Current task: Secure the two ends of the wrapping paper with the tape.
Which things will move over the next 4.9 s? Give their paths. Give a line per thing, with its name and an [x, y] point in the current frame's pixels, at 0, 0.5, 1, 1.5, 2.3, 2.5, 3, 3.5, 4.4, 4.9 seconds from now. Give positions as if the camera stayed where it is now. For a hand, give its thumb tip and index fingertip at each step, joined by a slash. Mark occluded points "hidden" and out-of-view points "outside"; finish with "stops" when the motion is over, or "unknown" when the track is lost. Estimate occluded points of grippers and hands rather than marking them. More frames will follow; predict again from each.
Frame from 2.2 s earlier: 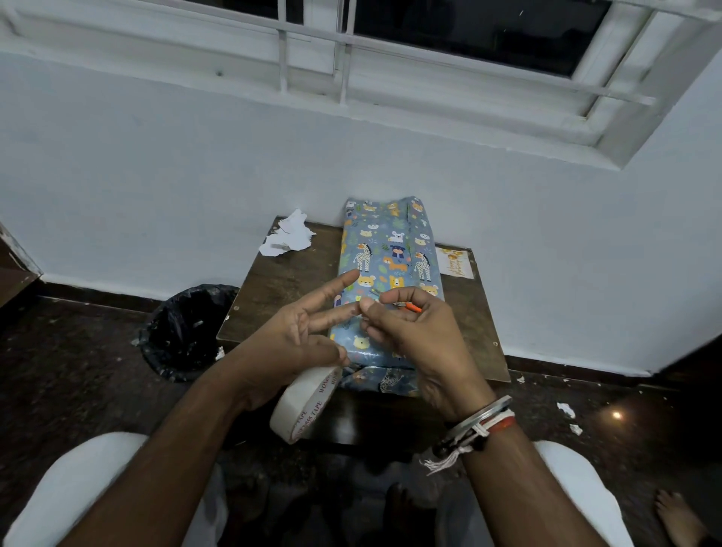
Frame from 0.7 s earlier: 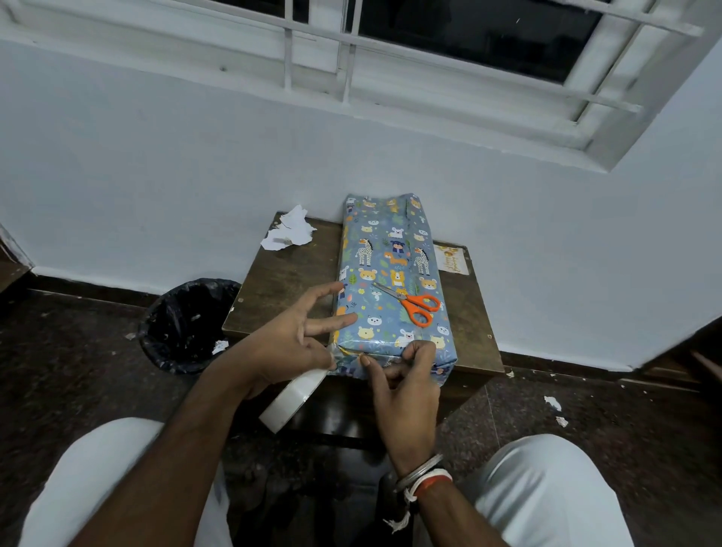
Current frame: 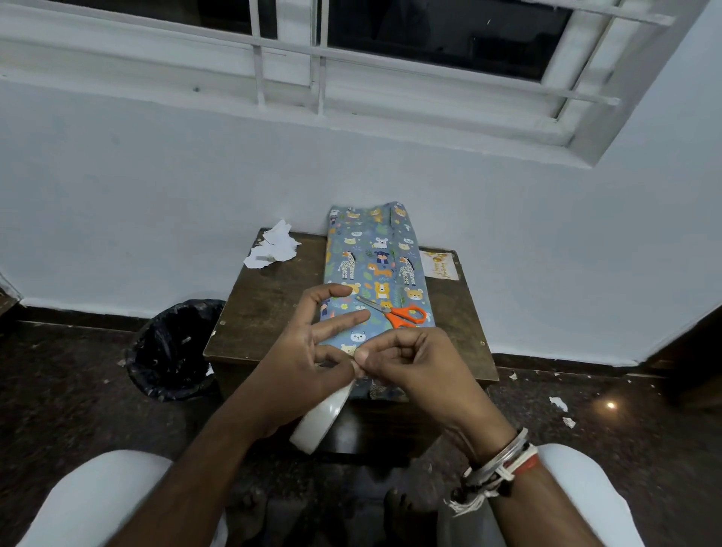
roll of clear tape: [322, 416] [349, 377] [357, 375] [371, 377] [376, 376] [375, 375] [378, 360] [377, 370] [356, 386] [343, 382]
left hand: [359, 366]/[353, 302] [371, 336]/[342, 341] [380, 338]/[366, 325] [392, 338]/[385, 324] [400, 339]/[381, 319] [400, 340]/[369, 328] [400, 337]/[371, 349] [397, 336]/[371, 317] [372, 334]/[366, 293] [365, 331]/[377, 294]
right hand: [361, 355]/[358, 356] [366, 309]/[369, 313] [383, 311]/[384, 312] [395, 314]/[395, 314] [400, 310]/[400, 310] [401, 309]/[399, 308] [406, 301]/[403, 302] [396, 307]/[394, 306] [389, 308]/[385, 309] [406, 312]/[411, 303]

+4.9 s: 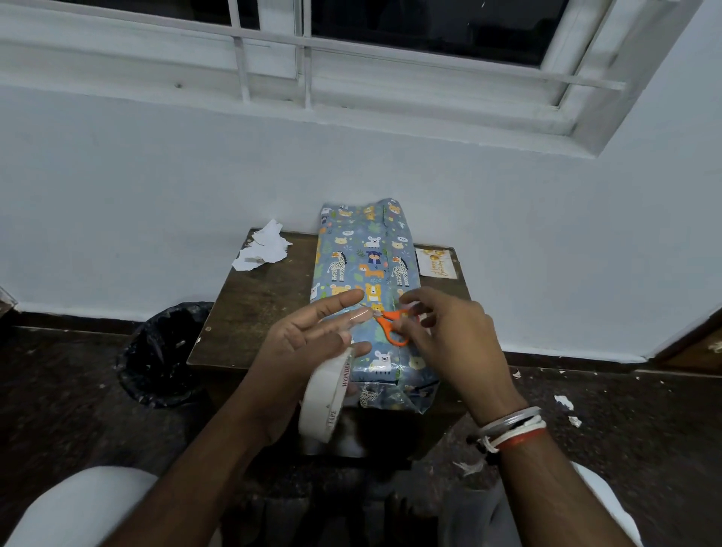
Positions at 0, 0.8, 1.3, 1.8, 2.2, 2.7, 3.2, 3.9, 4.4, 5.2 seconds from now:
roll of clear tape: [325, 396] [320, 386] [318, 400] [323, 411] [322, 415] [323, 418] [317, 418] [317, 412] [330, 462] [322, 481]
orange-handled scissors: [386, 321] [399, 324] [401, 369] [398, 375] [398, 376] [398, 380] [387, 392] [374, 316] stops
left hand: [348, 340]/[362, 299] [342, 332]/[358, 295] [348, 342]/[366, 311] [359, 366]/[374, 327] [360, 370]/[376, 328] [358, 371]/[377, 329] [352, 370]/[372, 314] [350, 362]/[354, 293] [371, 403]/[382, 329] [359, 418]/[405, 385]
right hand: [396, 317]/[402, 307] [382, 333]/[397, 321] [396, 378]/[394, 408] [393, 391]/[391, 410] [397, 394]/[392, 409] [398, 400]/[398, 413] [390, 419]/[374, 413] [383, 308]/[381, 312] [377, 338]/[383, 335] [416, 410]/[442, 378]

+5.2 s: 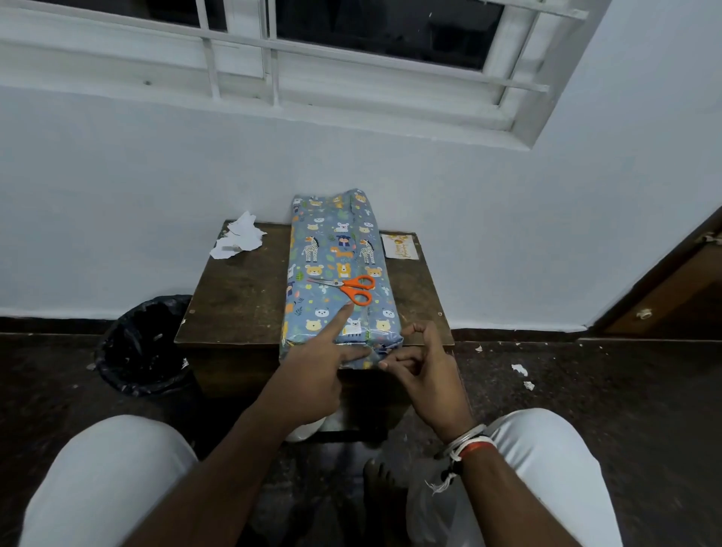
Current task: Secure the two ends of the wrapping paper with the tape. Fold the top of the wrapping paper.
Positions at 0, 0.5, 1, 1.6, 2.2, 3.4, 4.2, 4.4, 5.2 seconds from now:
roll of clear tape: [306, 426] [303, 426] [327, 404] [327, 374] [322, 302] [347, 298] [401, 280] [408, 285] [408, 285]
orange-handled scissors: [345, 286] [345, 286] [345, 286] [345, 286] [345, 286] [345, 286] [345, 286] [346, 283] [408, 281]
left hand: [335, 373]/[373, 344] [334, 373]/[374, 340] [344, 360]/[348, 335] [340, 334]/[336, 312] [333, 303]/[325, 295] [343, 291]/[347, 292] [313, 276]/[317, 262] [306, 264]/[310, 253] [304, 285]/[302, 272]
right hand: [384, 364]/[404, 335] [379, 354]/[397, 317] [398, 335]/[395, 313] [347, 329]/[342, 328] [345, 278]/[340, 283] [361, 272]/[368, 250] [398, 276]/[393, 276] [344, 307]/[344, 276] [375, 280]/[376, 295]

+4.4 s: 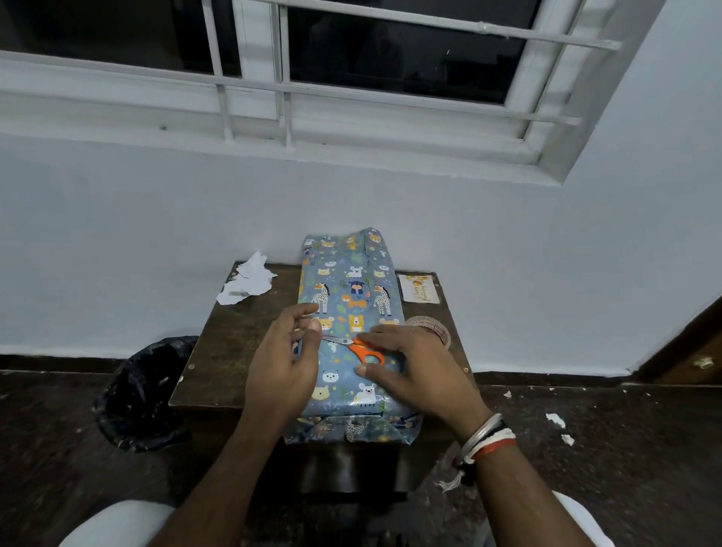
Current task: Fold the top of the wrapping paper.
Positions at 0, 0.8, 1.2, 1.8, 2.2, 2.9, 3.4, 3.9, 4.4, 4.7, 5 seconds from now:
orange-handled scissors: [358, 346] [431, 339] stops
box wrapped in blue animal-print paper: [352, 332] [352, 332] [339, 245] [356, 270] [350, 275] [352, 280] [355, 286] stops
left hand: [313, 321]/[318, 308] [312, 341]/[310, 325] [297, 349]/[276, 292] [339, 239]/[293, 188] [324, 198]/[269, 179] [362, 174]/[314, 88] [472, 152]/[410, 127] [424, 153]/[403, 131] [358, 222]/[376, 214] [345, 220]/[374, 184] [349, 221]/[371, 186]
right hand: [356, 371]/[356, 332] [391, 337]/[393, 351] [388, 349]/[408, 302] [404, 229]/[446, 157] [382, 214]/[424, 165] [375, 256]/[380, 242] [380, 278]/[378, 259] [380, 248]/[385, 254] [393, 258]/[385, 235] [386, 239]/[381, 218] [382, 223]/[373, 212]

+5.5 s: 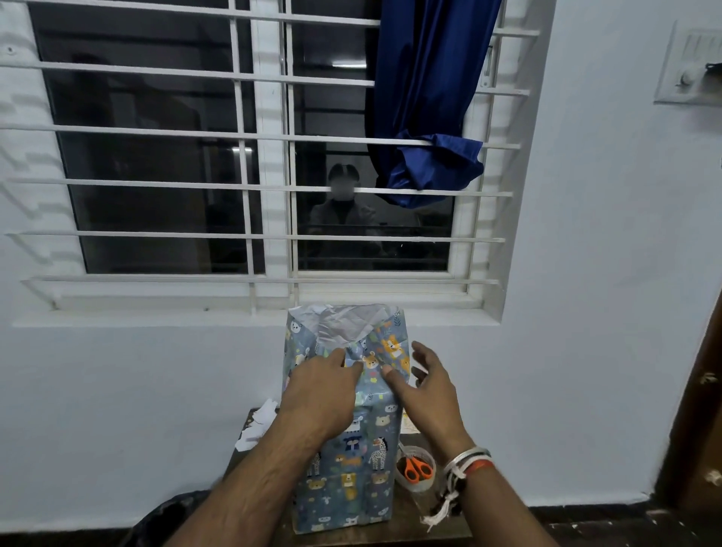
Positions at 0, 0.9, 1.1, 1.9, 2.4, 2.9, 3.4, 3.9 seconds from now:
left hand: [345, 388]/[360, 350] [343, 387]/[360, 353] [343, 389]/[361, 355] [341, 388]/[356, 363] [316, 355]/[308, 333] [314, 342]/[285, 290] [297, 360]/[248, 309] [309, 345]/[270, 304]
right hand: [382, 368]/[396, 348] [378, 353]/[393, 351] [385, 342]/[403, 352] [365, 369]/[361, 363] [345, 374]/[313, 358] [331, 375]/[306, 357] stops

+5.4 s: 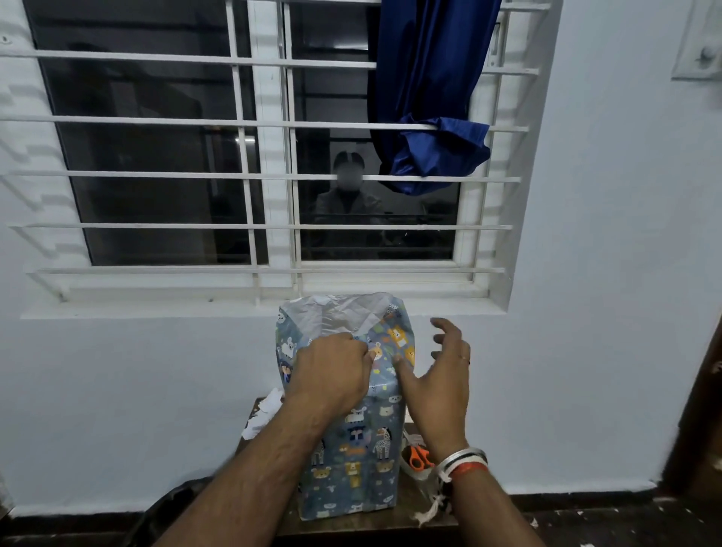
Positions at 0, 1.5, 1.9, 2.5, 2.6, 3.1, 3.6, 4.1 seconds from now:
left hand: [373, 351]/[357, 362] [380, 364]/[384, 339] [377, 330]/[369, 369] [370, 327]/[359, 359] [373, 323]/[355, 357] [357, 300]/[346, 315] [387, 366]/[391, 361] [381, 373]/[389, 353]
right hand: [399, 357]/[421, 328] [396, 363]/[399, 326] [389, 366]/[392, 328] [388, 371]/[385, 353] [390, 374]/[387, 357] [391, 374]/[389, 357] [388, 380]/[387, 360] [394, 345]/[389, 338]

